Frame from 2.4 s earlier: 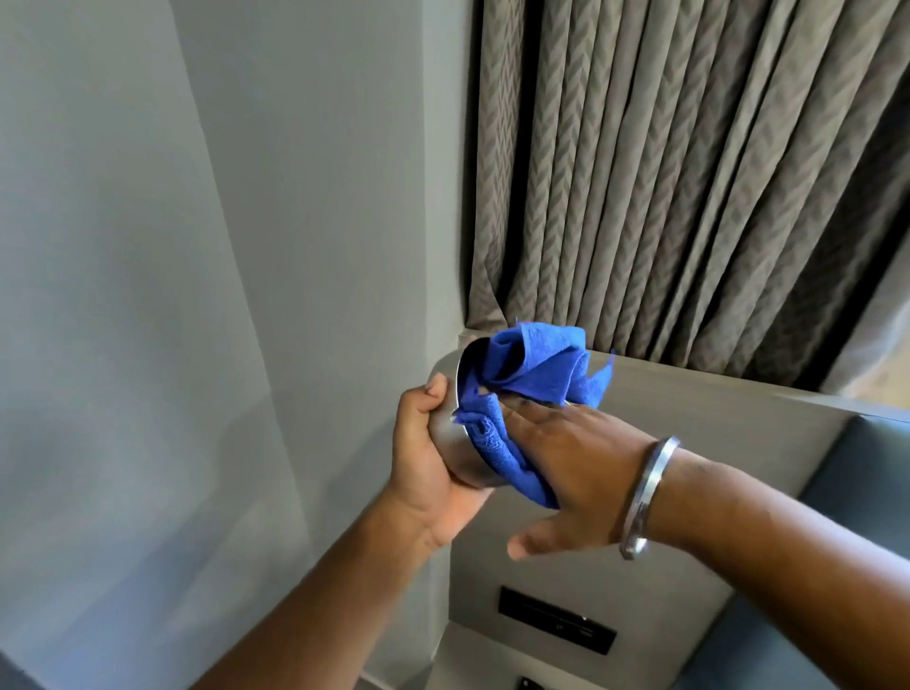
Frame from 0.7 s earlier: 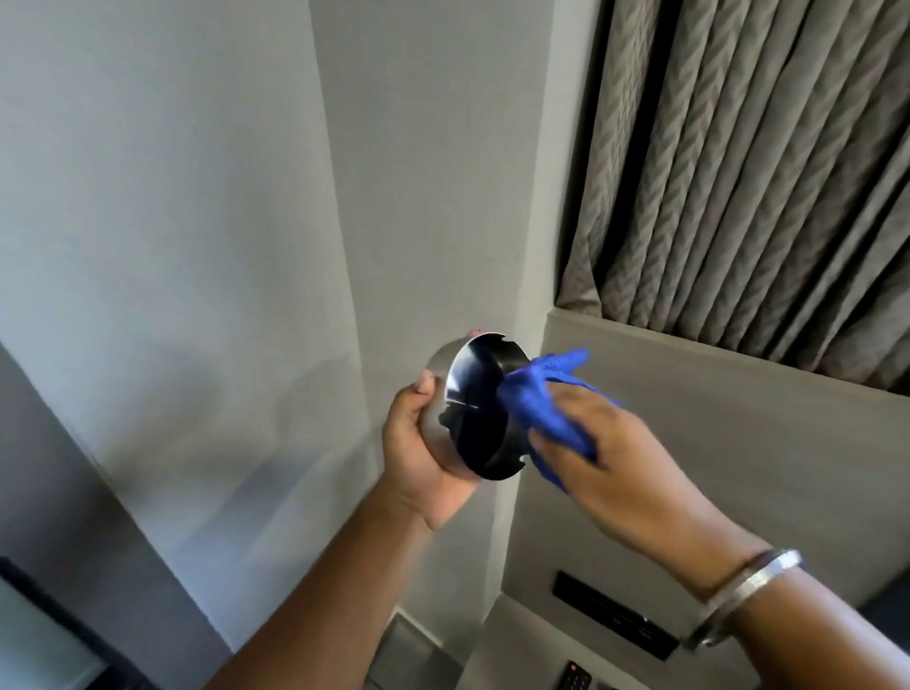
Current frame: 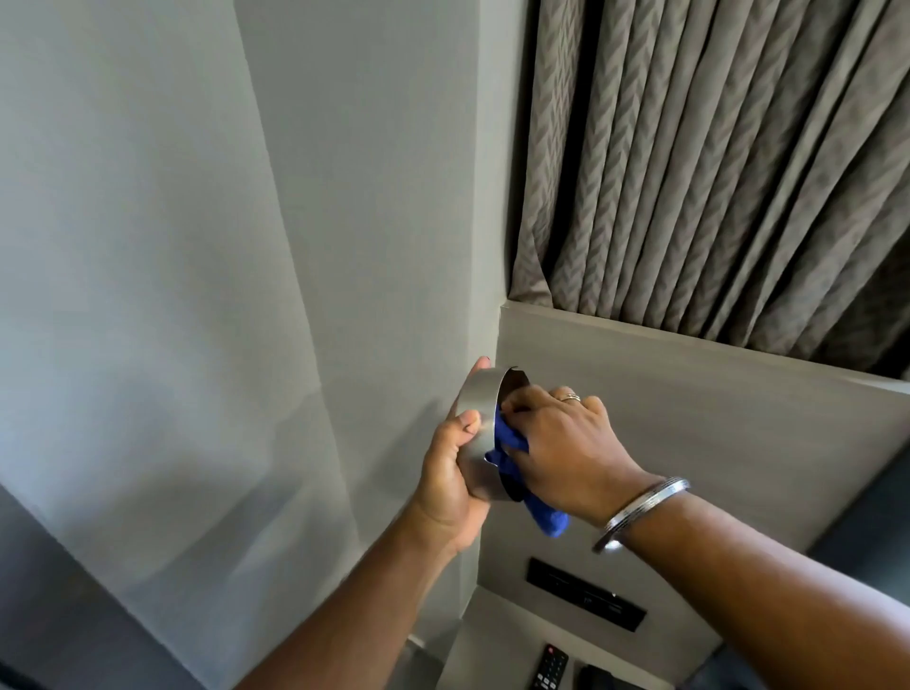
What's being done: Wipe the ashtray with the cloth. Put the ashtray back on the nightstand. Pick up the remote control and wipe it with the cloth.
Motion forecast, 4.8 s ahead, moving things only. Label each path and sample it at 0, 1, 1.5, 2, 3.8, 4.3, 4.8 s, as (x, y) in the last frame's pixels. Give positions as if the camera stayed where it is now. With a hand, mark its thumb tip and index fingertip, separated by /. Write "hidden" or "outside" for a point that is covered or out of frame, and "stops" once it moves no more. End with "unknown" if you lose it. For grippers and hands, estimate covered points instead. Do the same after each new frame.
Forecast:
blue cloth: (520, 469) (600, 533) (586, 584) (624, 674) (536, 438) (476, 452) (383, 473)
round steel ashtray: (491, 432) (427, 465) (458, 524) (467, 688) hidden (404, 676) (404, 676)
black remote control: (547, 673) (547, 673) (547, 673) (547, 673) (524, 524) (401, 489) (282, 454)
left hand: (487, 411)/(498, 371) (389, 441)/(467, 418) (430, 506)/(454, 505) (454, 658)/(455, 675) (539, 443)/(566, 448) unknown
right hand: (507, 440)/(504, 436) (598, 495)/(607, 522) (598, 570)/(593, 581) outside/(633, 656) (547, 474)/(540, 425) unknown

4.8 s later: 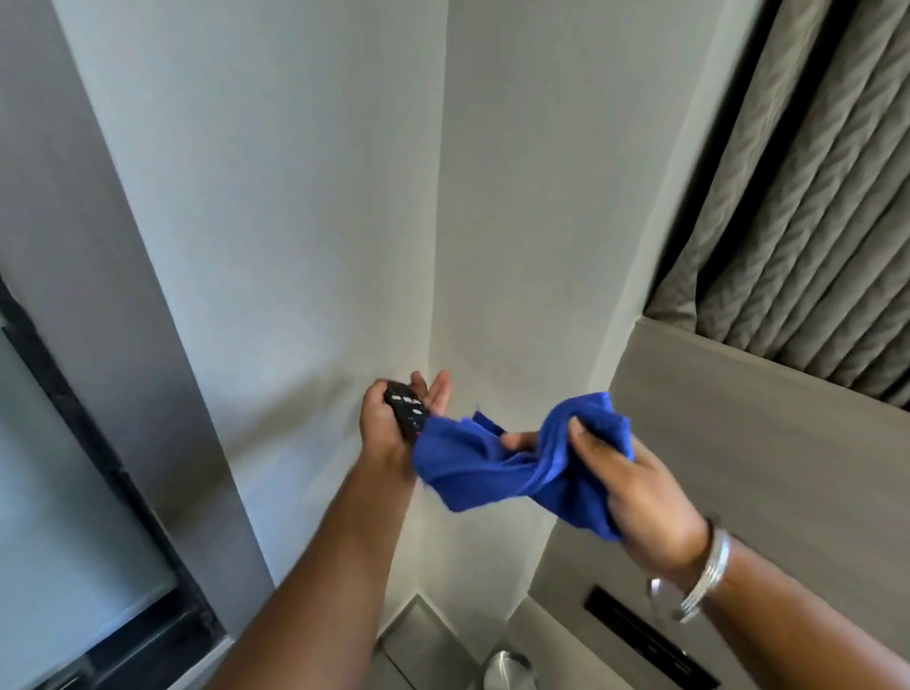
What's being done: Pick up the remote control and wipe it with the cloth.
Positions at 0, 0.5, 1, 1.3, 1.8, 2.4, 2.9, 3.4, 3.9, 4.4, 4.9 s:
blue cloth: (526, 462) (604, 427) (540, 407) (543, 427) (526, 468) (520, 451) (514, 492) (537, 496) (536, 505) (596, 584) (545, 598)
black remote control: (412, 420) (483, 461) (517, 475) (499, 469) (495, 493) (487, 490) (481, 455) (507, 477) (514, 471) (487, 492) (503, 522)
left hand: (399, 376)/(419, 379) (464, 360)/(511, 351) (486, 358)/(541, 364) (467, 359)/(528, 368) (465, 375)/(525, 399) (452, 364)/(513, 365) (438, 347)/(487, 350) (475, 363)/(520, 366) (485, 360)/(522, 361) (451, 384)/(503, 382) (462, 417)/(511, 426)
right hand: (570, 414)/(524, 436) (622, 391)/(594, 392) (526, 445)/(482, 384) (547, 436)/(513, 398) (527, 498)/(491, 463) (526, 491)/(501, 477) (524, 517)/(492, 482) (555, 519)/(540, 490) (552, 516)/(536, 497) (635, 534)/(619, 542) (570, 625)/(539, 598)

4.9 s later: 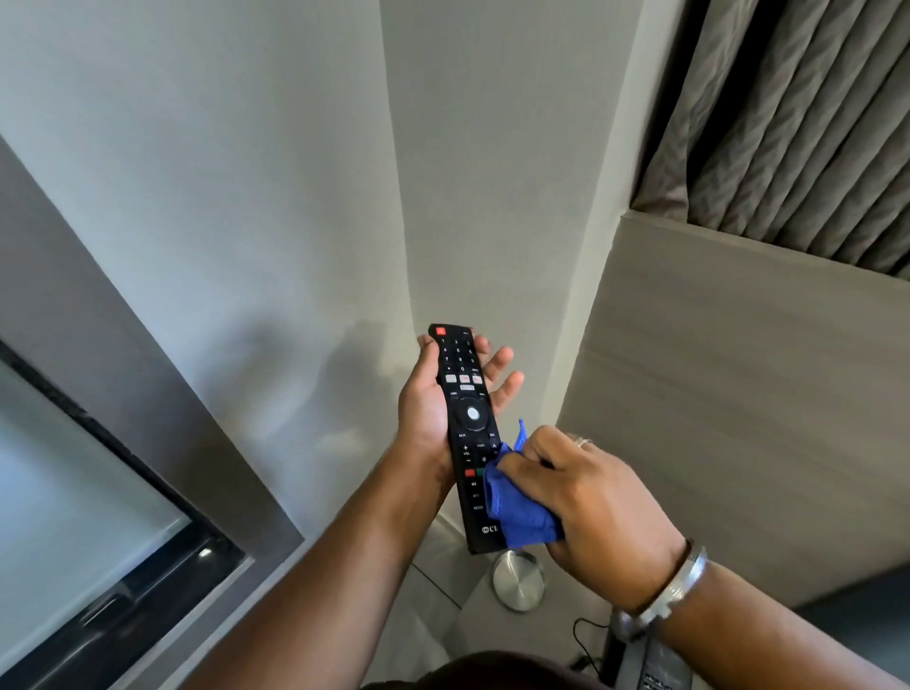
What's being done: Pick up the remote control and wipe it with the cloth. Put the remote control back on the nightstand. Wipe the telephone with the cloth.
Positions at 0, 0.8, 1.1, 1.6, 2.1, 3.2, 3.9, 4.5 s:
blue cloth: (518, 501) (627, 643) (714, 662) (677, 643) (668, 650) (666, 673) (679, 639) (686, 647)
black remote control: (473, 434) (513, 535) (579, 609) (586, 607) (580, 599) stops
left hand: (431, 334)/(482, 339) (524, 465)/(546, 483) (592, 563)/(593, 576) (608, 570)/(592, 569) (650, 601)/(646, 595) (660, 603)/(649, 591) stops
right hand: (542, 523)/(511, 501) (656, 644)/(647, 622) (740, 665)/(729, 652) outside/(669, 666) (657, 648)/(681, 621) (665, 683)/(662, 647) (685, 669)/(680, 633) (690, 670)/(684, 636)

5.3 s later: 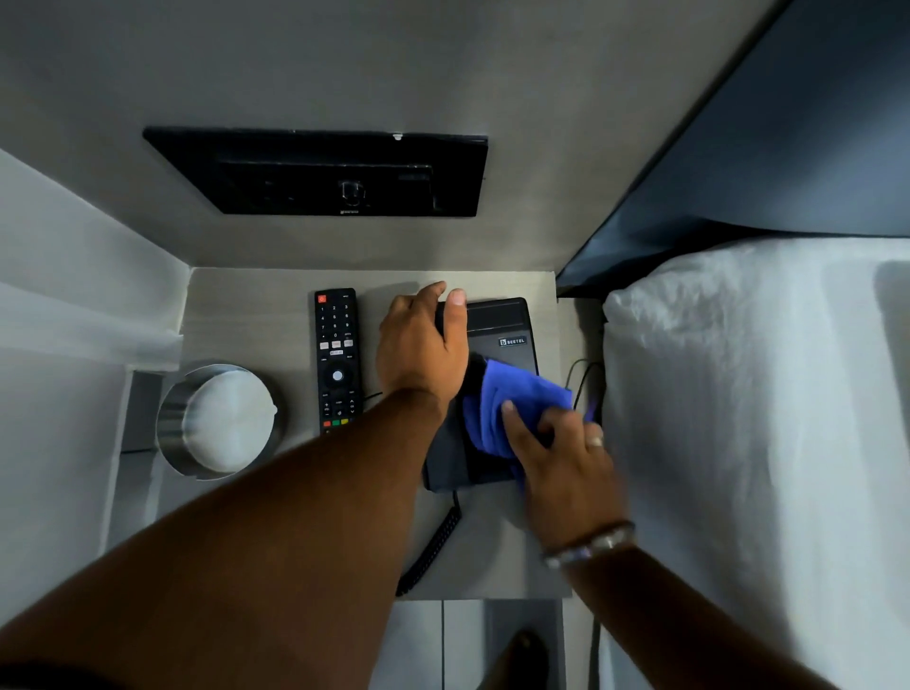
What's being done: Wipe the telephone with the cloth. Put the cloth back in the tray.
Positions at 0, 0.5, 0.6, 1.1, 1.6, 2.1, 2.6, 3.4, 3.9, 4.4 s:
blue cloth: (512, 407) (523, 485) (512, 438) (513, 503) (524, 425) (443, 503) (429, 335) outside outside outside
left hand: (451, 289)/(442, 283) (451, 291)/(443, 286) (449, 289)/(443, 286) (451, 290)/(444, 287) (449, 286)/(445, 306) (451, 294)/(447, 300) (438, 424)/(399, 379) (514, 454)/(533, 490) outside outside
right hand: (539, 492)/(520, 413) (547, 567)/(531, 480) (531, 515)/(524, 431) (544, 566)/(523, 497) (523, 477)/(520, 426) (465, 552)/(435, 502) (442, 368)/(424, 330) unknown

